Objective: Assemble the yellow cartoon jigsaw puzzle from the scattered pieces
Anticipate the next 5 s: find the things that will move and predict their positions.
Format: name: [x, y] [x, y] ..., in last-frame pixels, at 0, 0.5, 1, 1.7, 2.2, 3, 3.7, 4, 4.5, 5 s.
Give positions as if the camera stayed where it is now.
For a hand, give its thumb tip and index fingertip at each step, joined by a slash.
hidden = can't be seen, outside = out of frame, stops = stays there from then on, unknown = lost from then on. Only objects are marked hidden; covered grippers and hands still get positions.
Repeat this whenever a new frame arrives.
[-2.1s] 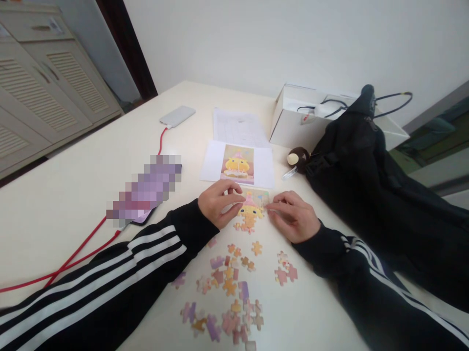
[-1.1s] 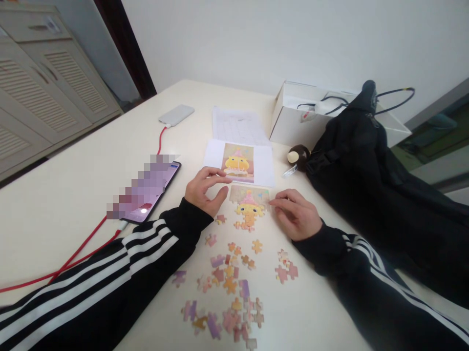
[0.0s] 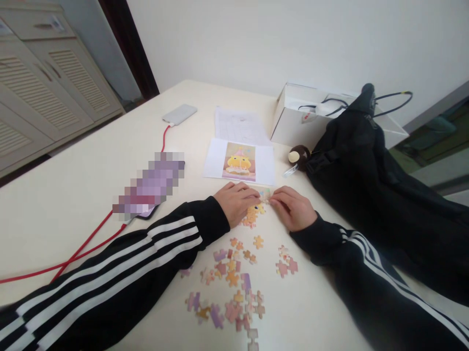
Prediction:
gray-beige puzzle edge piece: [267, 201] [268, 200] [268, 198] [264, 207] [231, 176] [239, 201] stops
left hand: [246, 205]/[259, 203] [245, 205]/[259, 202] [245, 202]/[259, 199] [263, 205]/[261, 215] [228, 179]/[231, 182] [239, 196]/[240, 197] [233, 195]/[238, 196] [229, 204]/[238, 205] [225, 200]/[238, 204] [224, 193]/[237, 196]
right hand: [271, 199]/[269, 203] [269, 195]/[271, 201] [273, 193]/[272, 199] [270, 220]/[262, 213] [272, 208]/[264, 206] stops

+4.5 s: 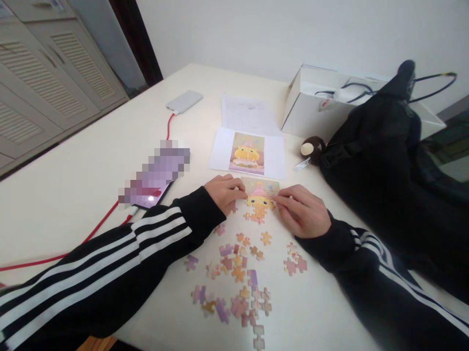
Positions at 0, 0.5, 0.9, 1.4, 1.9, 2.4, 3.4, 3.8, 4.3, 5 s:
gray-pink puzzle edge piece: [259, 343] [259, 343] [259, 343] [259, 343] [259, 343] [259, 343] [259, 343] [259, 343] [258, 348] [279, 196]
left hand: [231, 194]/[245, 198] [231, 187]/[244, 191] [236, 195]/[243, 198] [236, 198]/[243, 198] [239, 194]/[242, 187] [240, 192]/[242, 187] [224, 202]/[226, 198] [225, 203]/[226, 197] [226, 202]/[226, 198] [229, 193]/[236, 193]
right hand: [281, 204]/[271, 202] [281, 204]/[272, 201] [281, 204]/[271, 201] [280, 204]/[270, 201] [284, 193]/[280, 183] [283, 194]/[278, 185] [282, 195]/[278, 187] [281, 199]/[276, 192] [239, 315]/[262, 332] [279, 198]/[282, 202]

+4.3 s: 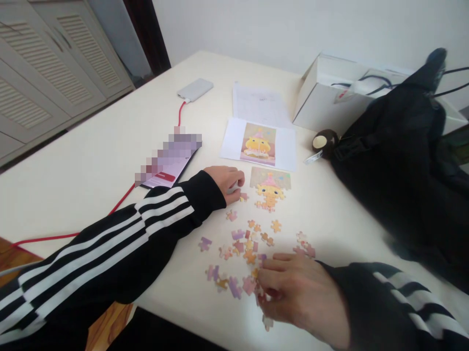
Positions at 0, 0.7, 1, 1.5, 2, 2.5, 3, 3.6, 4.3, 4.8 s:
gray-pink puzzle edge piece: [267, 321] [290, 187] [287, 189] [287, 191] [287, 192] [287, 192] [286, 190] [286, 190] hidden hidden
left hand: [238, 190]/[237, 185] [241, 181]/[247, 182] [243, 181]/[249, 182] [243, 182]/[250, 181] stops
right hand: [251, 291]/[273, 307] [291, 188]/[293, 192] [290, 189]/[290, 191] [290, 191]/[287, 192] [289, 192]/[290, 194] [290, 191]/[293, 191] [290, 190]/[285, 188] [297, 190]/[287, 188] [289, 193]/[280, 186] [291, 190]/[288, 178]

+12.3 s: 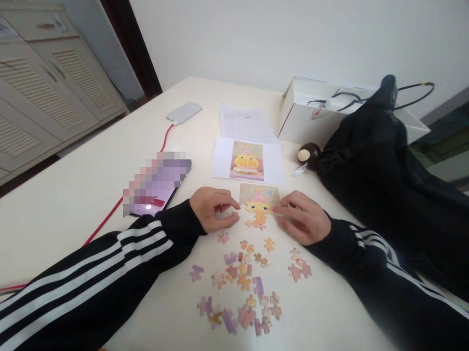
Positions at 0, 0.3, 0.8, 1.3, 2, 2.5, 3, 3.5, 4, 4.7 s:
tan and yellow puzzle piece: [235, 214] [236, 213] [238, 215] [237, 214] [236, 215] [238, 213] [239, 216] [238, 216] [239, 209] [242, 206]
right hand: [280, 215]/[271, 212] [274, 233]/[262, 226] [274, 236]/[261, 225] [274, 231]/[262, 224] [274, 232]/[262, 223] [274, 228]/[263, 220] stops

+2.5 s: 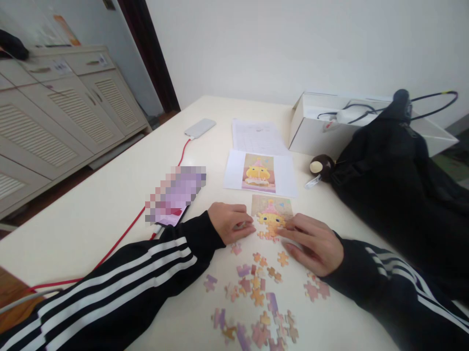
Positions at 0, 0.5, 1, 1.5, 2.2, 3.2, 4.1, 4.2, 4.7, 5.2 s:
pale pink puzzle piece: [236, 249] [236, 249] [236, 249] [236, 249] [236, 249] [236, 249] [236, 251] [237, 249] [240, 244] [244, 237]
left hand: [254, 228]/[250, 225] [248, 221]/[252, 221] [247, 232]/[250, 229] [246, 228]/[251, 222] [253, 219]/[251, 219] [250, 211]/[254, 208] [236, 245]/[244, 236] [237, 251]/[244, 240] [243, 246]/[242, 238] [246, 243]/[242, 232]
right hand: [287, 243]/[276, 234] [288, 243]/[277, 234] [288, 241]/[278, 235] [288, 241]/[278, 235] [287, 241]/[277, 235] [289, 239]/[279, 234] [313, 198]/[311, 196] [312, 198]/[309, 196] [308, 201]/[304, 202] [305, 231]/[303, 228]

